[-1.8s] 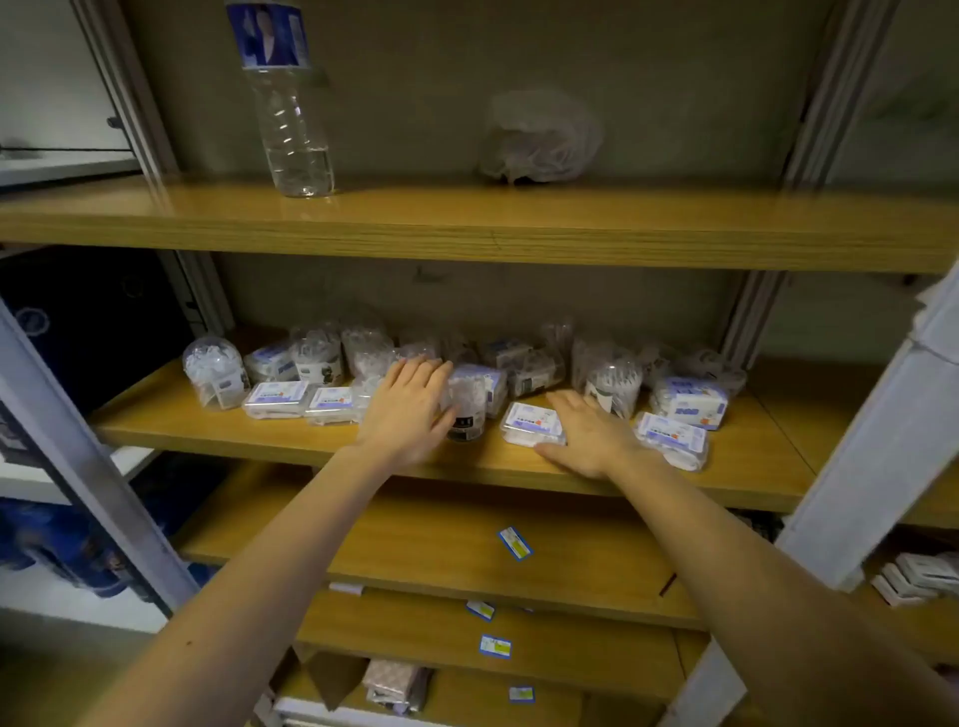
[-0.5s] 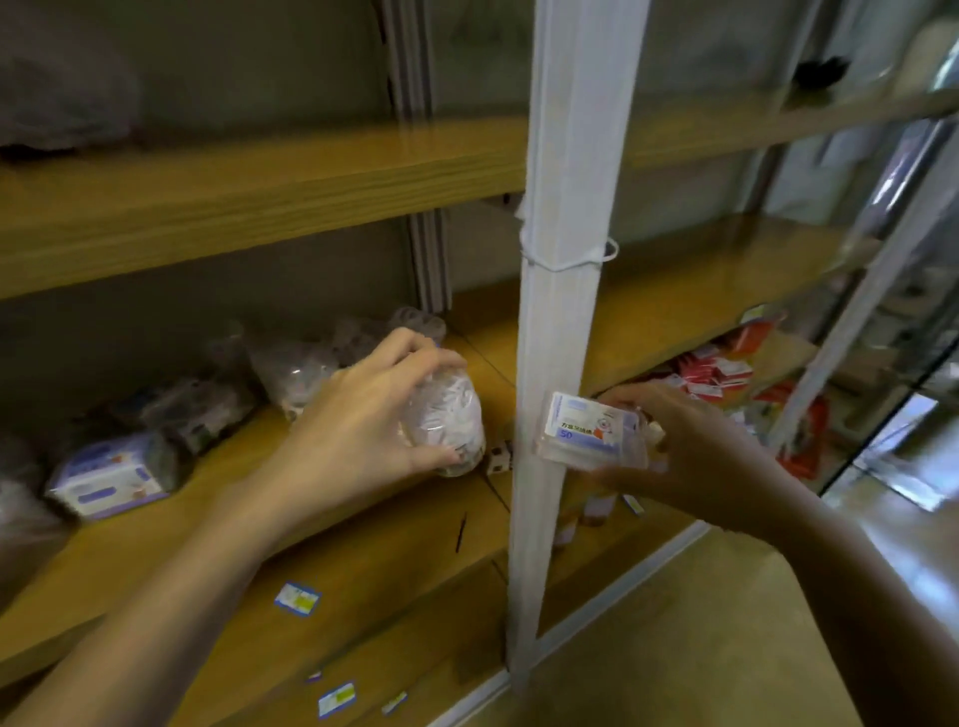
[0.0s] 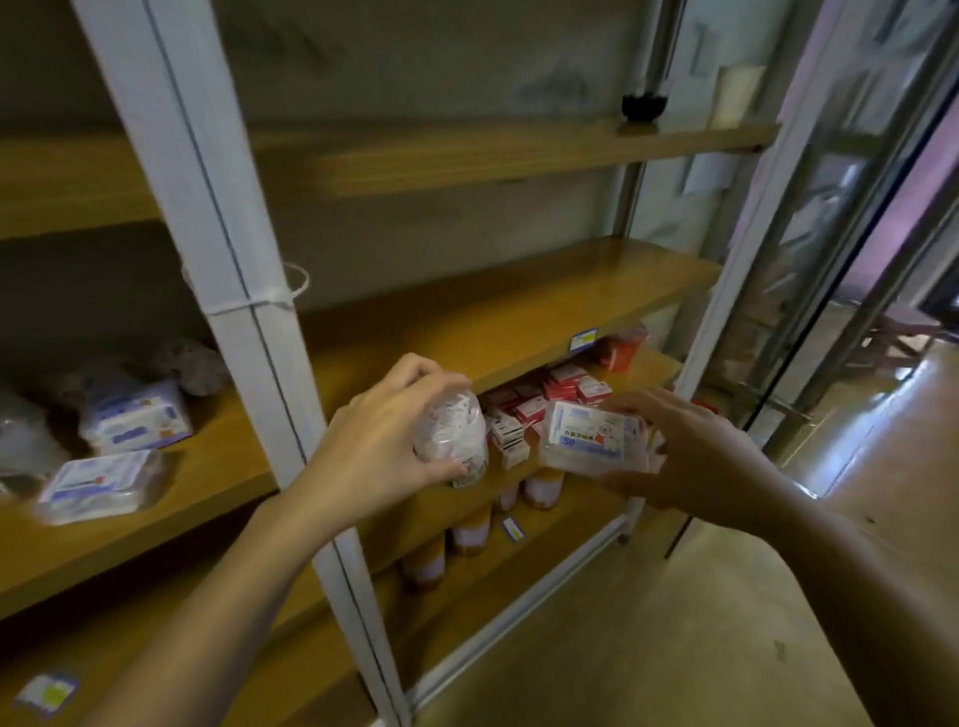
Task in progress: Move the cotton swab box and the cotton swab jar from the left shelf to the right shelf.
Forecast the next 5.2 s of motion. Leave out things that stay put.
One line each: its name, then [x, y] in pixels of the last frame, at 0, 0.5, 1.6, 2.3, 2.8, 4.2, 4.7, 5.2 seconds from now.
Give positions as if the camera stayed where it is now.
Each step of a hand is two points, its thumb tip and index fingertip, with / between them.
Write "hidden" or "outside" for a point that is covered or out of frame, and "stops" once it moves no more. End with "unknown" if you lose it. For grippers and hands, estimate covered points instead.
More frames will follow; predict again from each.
clear cotton swab jar with black label: [453, 436] [474, 346] [446, 283] [572, 243] [564, 248] stops
flat clear cotton swab box: [593, 439] [588, 356] [426, 302] stops
left hand: [477, 468]/[481, 375] [493, 354]/[483, 294] [461, 287]/[439, 251] [578, 239]/[567, 223] [574, 273]/[553, 261] [127, 666]/[10, 667] outside outside
right hand: [594, 477]/[589, 394] [590, 382]/[582, 329] [476, 302]/[454, 275] [634, 261]/[619, 248] [605, 268]/[585, 250] [175, 608]/[88, 579] [75, 516]/[55, 462] [82, 508]/[107, 431]

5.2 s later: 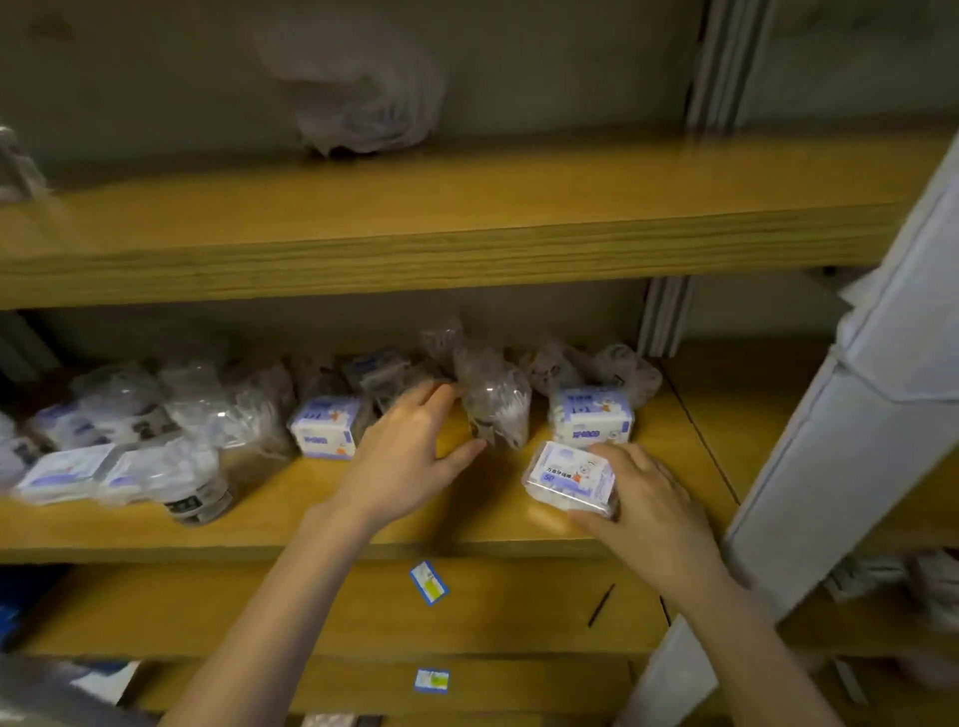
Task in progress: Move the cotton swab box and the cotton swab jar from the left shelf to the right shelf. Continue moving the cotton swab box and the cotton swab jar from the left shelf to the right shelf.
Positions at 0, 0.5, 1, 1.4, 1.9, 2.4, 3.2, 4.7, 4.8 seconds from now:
flat clear cotton swab box: [571, 478] [620, 527] [820, 658] outside outside outside outside stops
domed cotton swab jar with cream label: [496, 402] [499, 407] [561, 491] [953, 663] outside outside outside outside outside
left hand: [492, 438]/[469, 387] [504, 437]/[518, 351] [616, 583]/[581, 437] outside outside outside outside outside outside
right hand: [562, 500]/[585, 431] [596, 560]/[639, 477] outside/[852, 603] outside outside outside outside outside outside

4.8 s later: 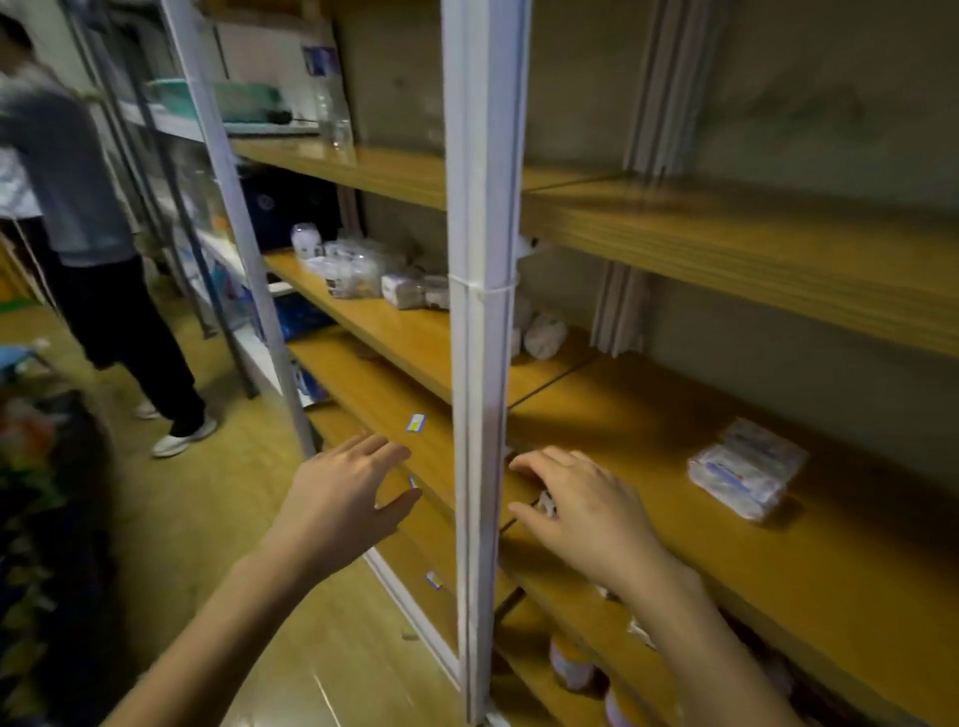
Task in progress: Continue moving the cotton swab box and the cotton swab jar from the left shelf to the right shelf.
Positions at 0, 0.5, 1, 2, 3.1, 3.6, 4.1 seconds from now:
blue and white 1+1 box: [402, 291] [402, 291] [402, 291] [402, 291] [385, 275] [374, 328] [448, 448]
domed cotton swab jar with dark green label: [436, 293] [436, 293] [436, 293] [436, 293] [398, 294] [385, 379] [481, 537]
left hand: [414, 513]/[403, 473] [272, 417]/[270, 388] [296, 334]/[300, 318] [360, 264]/[371, 260] [358, 274]/[391, 259] [328, 326]/[374, 302] [392, 451]/[443, 409]
right hand: [501, 489]/[500, 447] [320, 400]/[334, 374] [350, 330]/[362, 313] [430, 282]/[437, 265] [367, 283]/[402, 265] [337, 362]/[400, 336] [415, 514]/[505, 490]

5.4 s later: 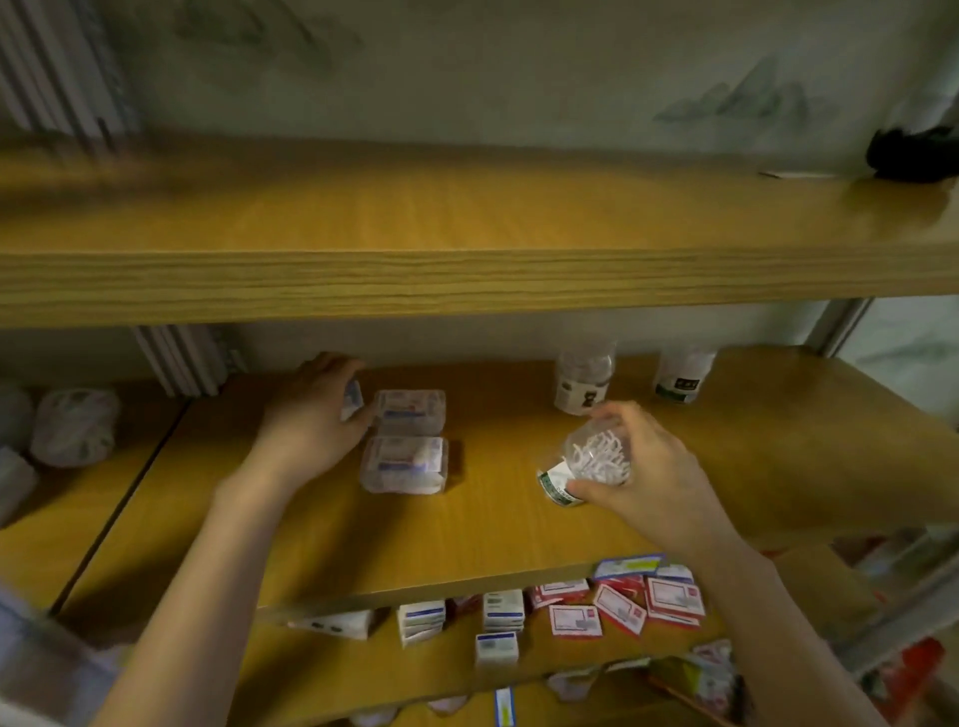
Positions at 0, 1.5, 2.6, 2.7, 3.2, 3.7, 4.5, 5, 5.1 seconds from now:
blue and white 1+1 box: [351, 397] [327, 413] stops
domed cotton swab jar with dark green label: [587, 462] hidden hidden hidden hidden hidden hidden [703, 412] [703, 412]
left hand: [373, 401]/[363, 359] [318, 655]/[253, 621] outside outside outside outside outside outside outside
right hand: [562, 481]/[585, 408] [370, 614]/[319, 554] outside outside outside outside outside outside outside

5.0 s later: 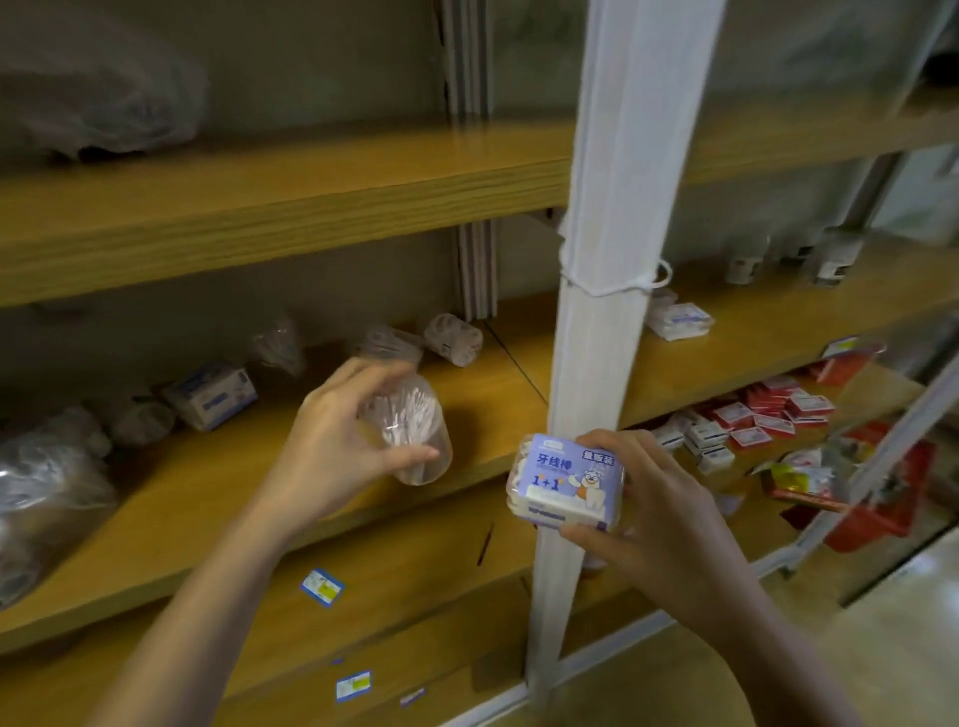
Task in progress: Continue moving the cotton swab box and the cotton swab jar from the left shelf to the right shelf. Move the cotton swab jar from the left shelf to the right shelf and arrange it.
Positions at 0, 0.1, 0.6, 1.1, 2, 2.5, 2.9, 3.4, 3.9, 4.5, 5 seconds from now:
blue and white 1+1 box: [565, 483] [621, 490] [885, 481] [814, 378] [632, 340] stops
plain clear cotton swab jar: [411, 429] [462, 440] [757, 459] [727, 345] [691, 307] [851, 286] [909, 255] [883, 266] stops
left hand: [437, 453]/[421, 363] [503, 470]/[479, 373] [840, 496]/[783, 391] [769, 358]/[754, 289] [733, 319]/[701, 259] [885, 292]/[857, 246] [930, 266]/[915, 227] [885, 287]/[869, 274] [822, 386]/[773, 400] [686, 679]/[622, 673] [452, 694]/[383, 671]
right hand: [556, 530]/[571, 441] [617, 540]/[633, 447] [909, 532]/[917, 439] [838, 397]/[834, 333] [731, 325]/[706, 291] [916, 292]/[899, 271] outside [958, 283]/[938, 261] [839, 341]/[804, 322] [706, 550]/[655, 515] [478, 528]/[442, 488]

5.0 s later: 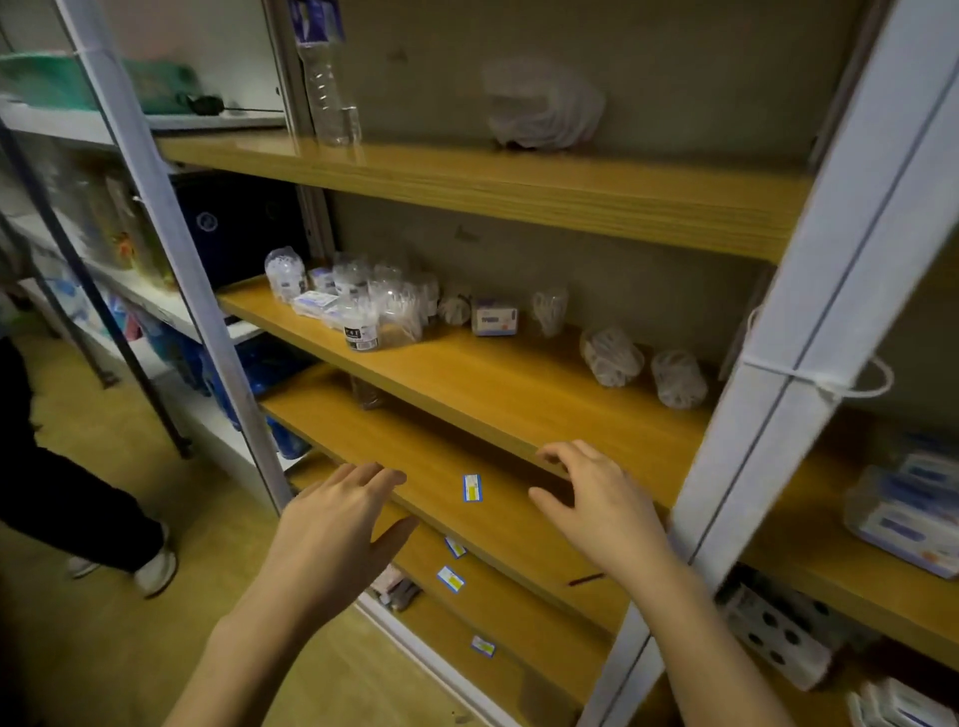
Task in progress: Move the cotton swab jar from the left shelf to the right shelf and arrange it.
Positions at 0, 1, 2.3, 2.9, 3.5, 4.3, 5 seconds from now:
domed cotton swab jar with yellow-striped label: [611, 355] [598, 344] [596, 457] outside outside outside outside
plain clear cotton swab jar: [679, 378] [679, 378] [637, 397] [617, 446] outside outside outside
left hand: [424, 528]/[410, 482] [498, 344]/[499, 330] [642, 399]/[656, 366] [621, 509]/[639, 390] outside outside outside
right hand: [524, 476]/[529, 437] [575, 344]/[610, 313] [532, 439]/[645, 403] [778, 703]/[950, 670] outside outside outside

